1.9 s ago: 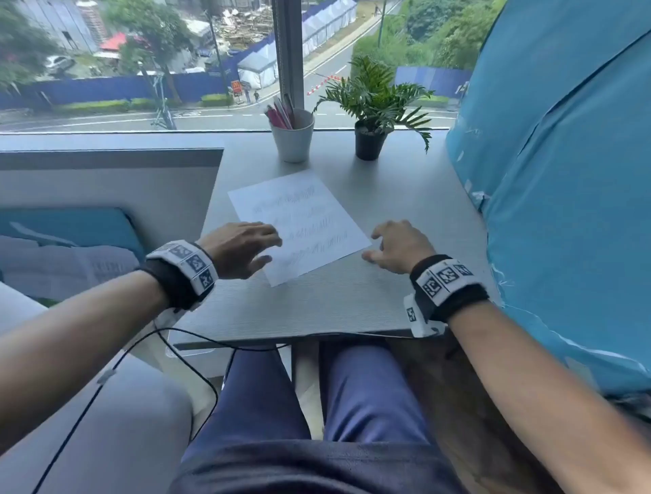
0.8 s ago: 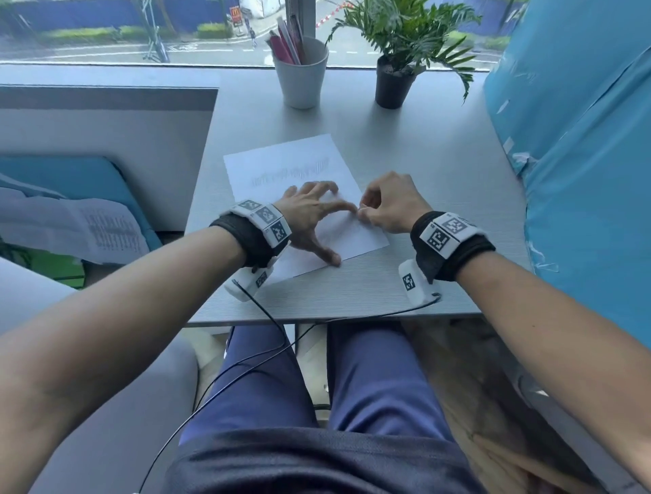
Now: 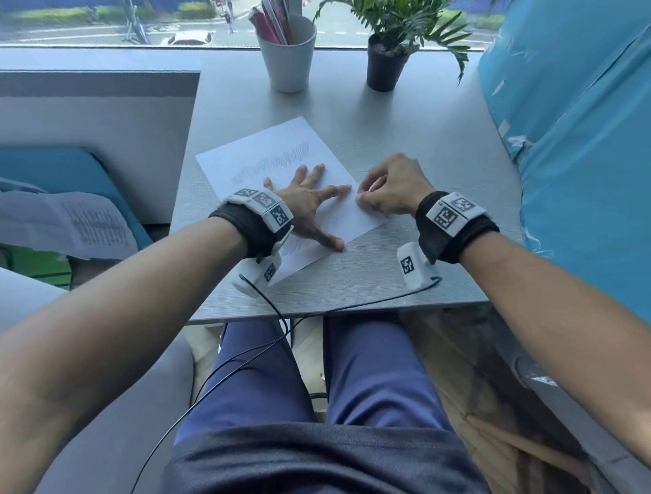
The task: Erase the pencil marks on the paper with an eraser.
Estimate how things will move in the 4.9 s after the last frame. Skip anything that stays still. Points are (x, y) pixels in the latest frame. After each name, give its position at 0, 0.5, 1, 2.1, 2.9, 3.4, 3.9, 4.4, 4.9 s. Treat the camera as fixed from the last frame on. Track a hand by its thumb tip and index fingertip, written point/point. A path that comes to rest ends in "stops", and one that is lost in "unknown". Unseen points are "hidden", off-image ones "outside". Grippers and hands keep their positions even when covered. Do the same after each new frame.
left hand: (344, 251)/(348, 186) (349, 248)/(347, 182) (351, 248)/(346, 183) (349, 247)/(342, 184) (349, 254)/(345, 183) (347, 256)/(344, 182) (346, 258)/(345, 181) (347, 258)/(345, 180) (323, 258)/(337, 187)
right hand: (358, 200)/(358, 197) (358, 200)/(356, 195) (352, 201)/(352, 196) (339, 208)/(336, 204) (339, 205)/(338, 200) (338, 218)/(333, 213) (339, 221)/(335, 217) (336, 226)/(333, 220) (332, 221)/(330, 220)

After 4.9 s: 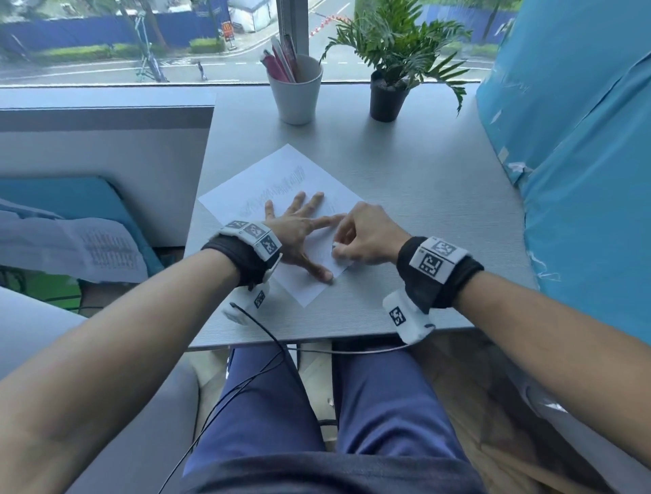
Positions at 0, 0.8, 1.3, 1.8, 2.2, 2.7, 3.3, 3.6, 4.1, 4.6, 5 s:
left hand: (332, 283)/(344, 213) (330, 291)/(342, 214) (330, 290)/(339, 213) (330, 290)/(340, 214) (331, 290)/(342, 212) (333, 289)/(341, 210) (332, 290)/(338, 210) (332, 290)/(338, 208) (334, 291)/(342, 208) (329, 284)/(335, 214) (327, 303)/(330, 217)
right hand: (340, 247)/(339, 245) (334, 255)/(335, 249) (330, 258)/(331, 251) (331, 249)/(334, 243) (339, 227)/(342, 223) (332, 233)/(336, 225) (328, 247)/(330, 241) (323, 258)/(325, 253) (339, 236)/(343, 229) (360, 219)/(364, 213) (330, 234)/(331, 231)

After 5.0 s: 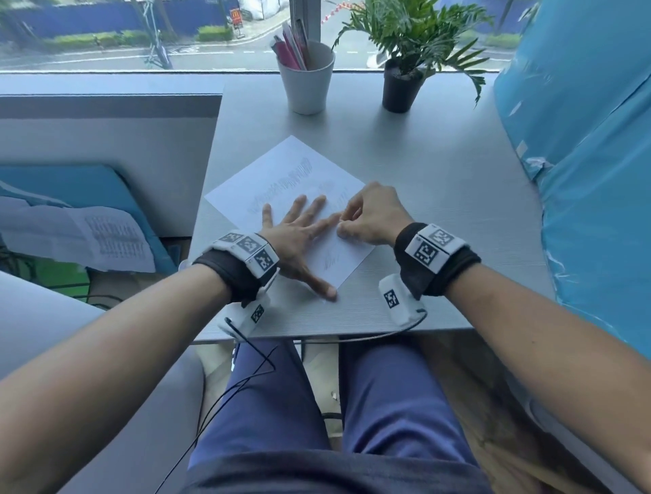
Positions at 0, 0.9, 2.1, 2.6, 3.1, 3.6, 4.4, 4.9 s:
left hand: (335, 300)/(339, 211) (337, 300)/(340, 211) (341, 300)/(338, 210) (343, 299)/(346, 211) (342, 303)/(348, 212) (342, 303)/(346, 213) (344, 302)/(348, 212) (339, 277)/(332, 207)
right hand: (339, 229)/(341, 226) (327, 253)/(330, 259) (336, 240)/(336, 238) (337, 244)/(340, 237) (333, 251)/(336, 244) (337, 253)/(340, 246) (346, 246)/(350, 240) (366, 214)/(372, 211)

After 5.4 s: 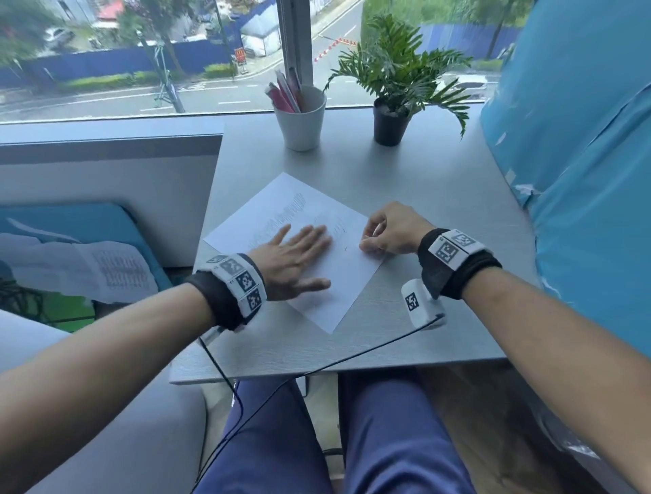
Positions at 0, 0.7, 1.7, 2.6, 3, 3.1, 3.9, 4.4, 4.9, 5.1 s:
small white eraser: hidden (379, 230) hidden (354, 242) hidden hidden hidden hidden hidden hidden
left hand: (330, 284)/(335, 238) (344, 260)/(340, 216) (343, 286)/(352, 225) (350, 296)/(349, 228) (349, 294)/(349, 228) (349, 295)/(348, 228) (349, 296)/(348, 228) (350, 297)/(346, 228) (349, 298)/(342, 223) (349, 298)/(342, 223)
right hand: (361, 247)/(366, 243) (378, 236)/(379, 233) (358, 249)/(360, 243) (349, 250)/(356, 249) (352, 244)/(359, 243) (349, 252)/(355, 250) (341, 261)/(346, 259) (340, 255)/(346, 255) (339, 253)/(344, 250) (337, 248)/(342, 247)

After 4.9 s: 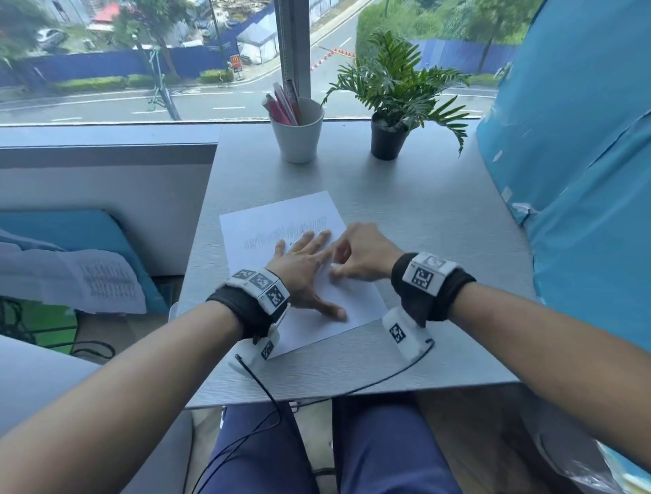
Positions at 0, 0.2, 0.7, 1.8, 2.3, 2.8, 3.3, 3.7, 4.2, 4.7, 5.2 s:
small white eraser: hidden hidden hidden hidden hidden hidden hidden (364, 270) (363, 266) (320, 265) hidden
left hand: (346, 318)/(339, 239) (346, 318)/(339, 239) (346, 317)/(335, 236) (350, 315)/(333, 233) (351, 315)/(332, 232) (351, 315)/(333, 233) (352, 315)/(333, 233) (329, 272)/(319, 228) (308, 323)/(330, 250) (323, 328)/(321, 241) (325, 330)/(325, 243)
right hand: (335, 270)/(341, 267) (334, 265)/(339, 264) (333, 266)/(336, 266) (334, 262)/(337, 258) (329, 271)/(333, 267) (333, 271)/(339, 265) (339, 269)/(347, 266) (361, 279)/(366, 273) (363, 276)/(366, 268) (319, 268)/(323, 270) (331, 261)/(338, 267)

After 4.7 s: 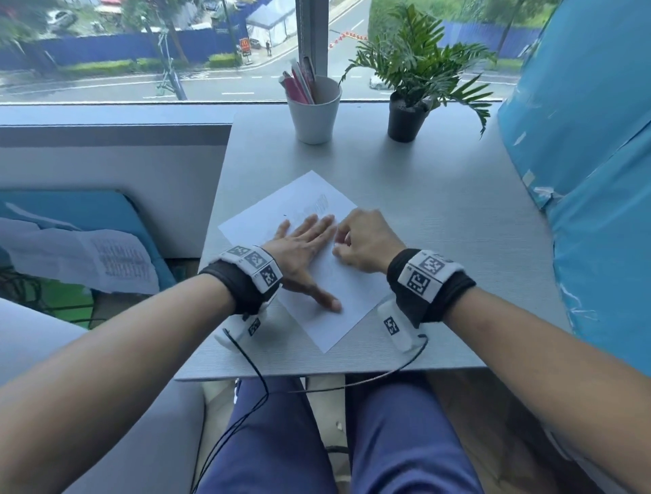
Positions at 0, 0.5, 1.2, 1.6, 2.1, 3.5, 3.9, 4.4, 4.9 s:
left hand: (338, 308)/(337, 222) (340, 309)/(340, 224) (341, 311)/(342, 225) (344, 310)/(342, 223) (345, 309)/(341, 223) (339, 314)/(349, 230) (340, 314)/(348, 229) (341, 315)/(349, 228) (368, 317)/(381, 256)
right hand: (335, 248)/(338, 251) (347, 242)/(355, 247) (337, 253)/(342, 253) (338, 244)/(344, 246) (348, 235)/(354, 236) (343, 270)/(349, 269) (355, 241)/(362, 242) (360, 248)/(365, 246) (384, 239)/(388, 237)

